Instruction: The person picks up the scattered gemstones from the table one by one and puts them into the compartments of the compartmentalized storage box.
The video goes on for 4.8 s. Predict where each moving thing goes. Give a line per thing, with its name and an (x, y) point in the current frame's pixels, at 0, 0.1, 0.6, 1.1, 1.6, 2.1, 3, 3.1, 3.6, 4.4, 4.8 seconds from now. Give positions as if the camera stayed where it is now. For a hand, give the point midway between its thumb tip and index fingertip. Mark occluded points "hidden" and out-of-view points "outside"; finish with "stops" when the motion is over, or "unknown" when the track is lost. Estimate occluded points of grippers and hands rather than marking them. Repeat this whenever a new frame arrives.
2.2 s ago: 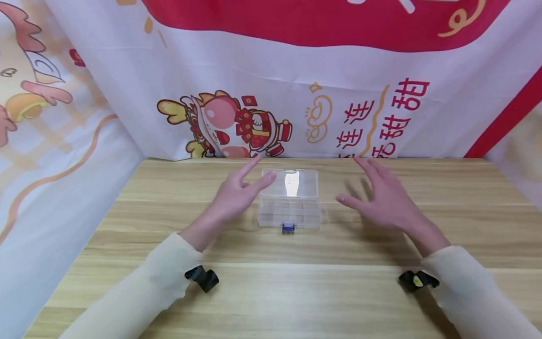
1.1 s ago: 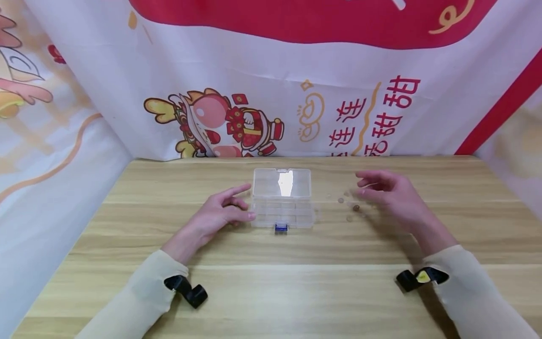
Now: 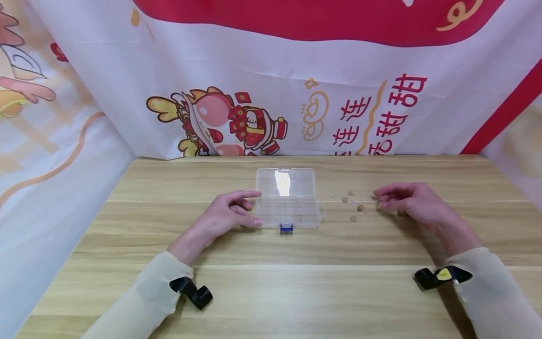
small orange gemstone: (378, 208) (378, 208) (378, 208) (378, 206) (377, 206) (376, 205) (374, 205) (374, 205) (372, 201) (363, 189) (358, 188)
right hand: (371, 197) (372, 198) (371, 203) (370, 205) (369, 205) (369, 205) (367, 203) (367, 202) (365, 198) (357, 190) (353, 188)

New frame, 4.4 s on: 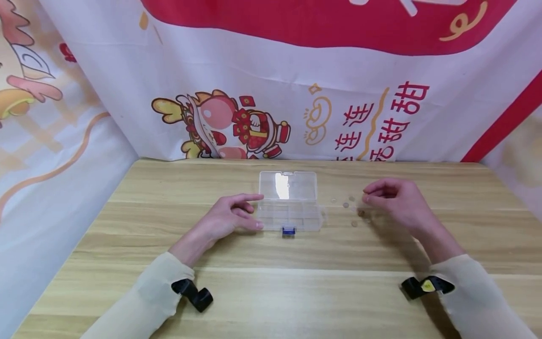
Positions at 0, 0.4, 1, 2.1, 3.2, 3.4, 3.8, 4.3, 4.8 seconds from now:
small orange gemstone: (365, 194) (360, 193) (354, 194) (328, 191) (319, 195) (316, 197) (316, 199) (313, 202) (312, 204)
right hand: (359, 194) (354, 192) (348, 194) (324, 191) (314, 195) (313, 196) (311, 200) (309, 203) (309, 204)

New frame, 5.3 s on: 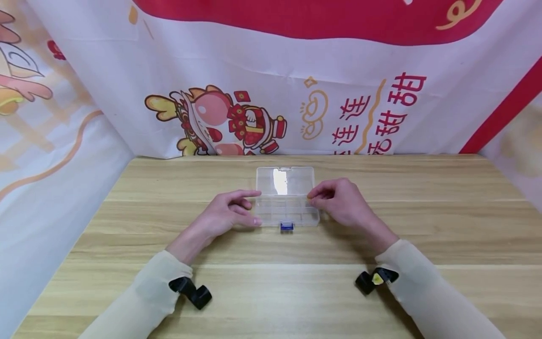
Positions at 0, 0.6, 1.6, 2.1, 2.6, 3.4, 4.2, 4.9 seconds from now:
right hand: (306, 200) (305, 201) (305, 201) (306, 201) (307, 198) (333, 180) (345, 189) (345, 191)

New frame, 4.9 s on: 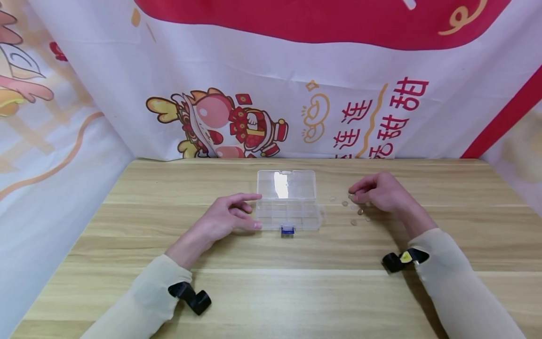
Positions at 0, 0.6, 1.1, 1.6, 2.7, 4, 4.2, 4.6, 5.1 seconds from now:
small amber-brown gemstone: (351, 196) (350, 196) (349, 196) (349, 195) (340, 182) (321, 185) (319, 187) (311, 192) (304, 197)
right hand: (346, 195) (344, 196) (344, 194) (345, 196) (335, 184) (318, 186) (314, 188) (307, 193) (300, 198)

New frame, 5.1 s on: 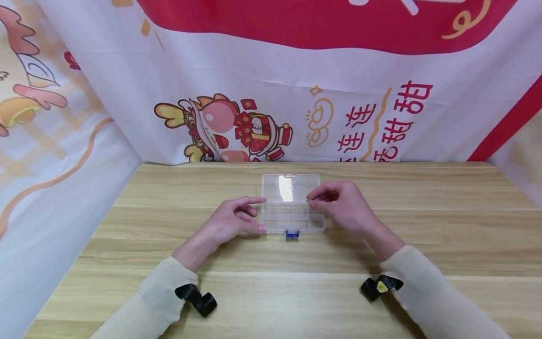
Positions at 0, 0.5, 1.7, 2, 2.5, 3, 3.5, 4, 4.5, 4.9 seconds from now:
small amber-brown gemstone: (308, 200) (306, 203) (303, 209) (302, 209) (302, 210) (302, 209) (302, 210) hidden hidden hidden
right hand: (305, 201) (303, 204) (300, 209) (300, 211) (299, 211) (299, 211) (299, 211) (300, 210) (303, 205) (316, 196)

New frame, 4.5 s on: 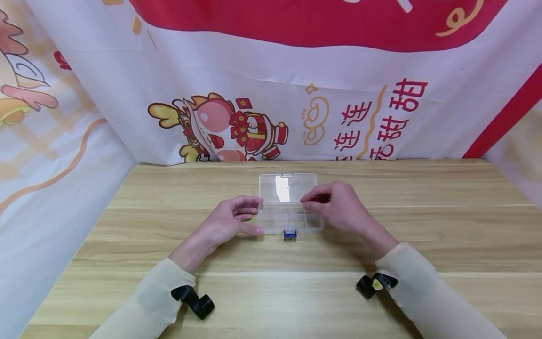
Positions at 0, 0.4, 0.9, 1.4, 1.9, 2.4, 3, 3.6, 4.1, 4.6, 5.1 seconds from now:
small clear gemstone: hidden hidden hidden hidden (334, 202) (333, 203) (331, 200) (326, 191) (317, 195) (306, 195) (294, 196)
right hand: (299, 204) (312, 195) (325, 191) (330, 196) (329, 201) (330, 203) (328, 200) (324, 192) (316, 196) (304, 195) (291, 196)

